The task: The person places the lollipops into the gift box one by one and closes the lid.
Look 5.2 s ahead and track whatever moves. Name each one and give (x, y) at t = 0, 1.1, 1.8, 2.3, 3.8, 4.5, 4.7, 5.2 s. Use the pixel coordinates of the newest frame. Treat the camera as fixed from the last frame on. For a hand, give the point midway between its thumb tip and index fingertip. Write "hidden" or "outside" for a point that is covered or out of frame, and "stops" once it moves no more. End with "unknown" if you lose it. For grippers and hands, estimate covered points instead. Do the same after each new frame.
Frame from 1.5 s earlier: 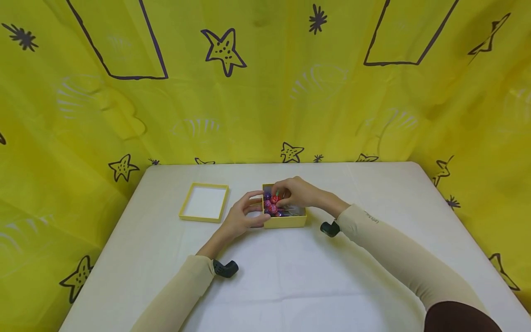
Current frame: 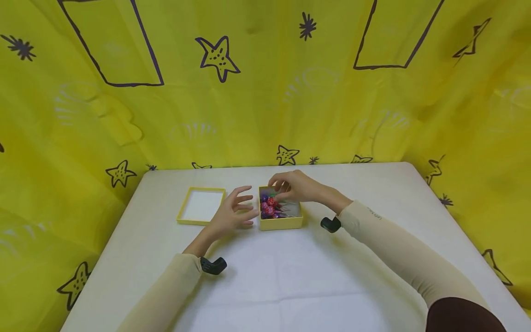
yellow square box lid: (202, 207) (202, 207) (203, 207) (202, 207) (216, 171) (240, 164) (249, 166) (270, 177)
left hand: (258, 200) (192, 200) (189, 200) (189, 203) (198, 172) (219, 173) (230, 175) (251, 188)
right hand: (276, 194) (227, 191) (223, 203) (224, 204) (240, 167) (265, 162) (275, 167) (294, 181)

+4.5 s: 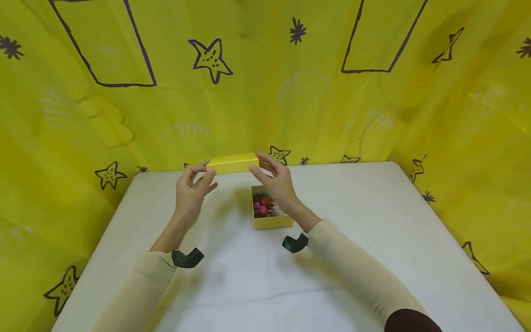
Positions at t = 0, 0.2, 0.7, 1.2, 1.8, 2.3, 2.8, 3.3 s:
yellow square box lid: (233, 163) (243, 165) (263, 176) (273, 190) (272, 197) (272, 201) stops
left hand: (213, 172) (223, 174) (245, 186) (258, 200) (258, 208) stops
right hand: (258, 161) (268, 166) (286, 180) (296, 197) (294, 206) (294, 209) stops

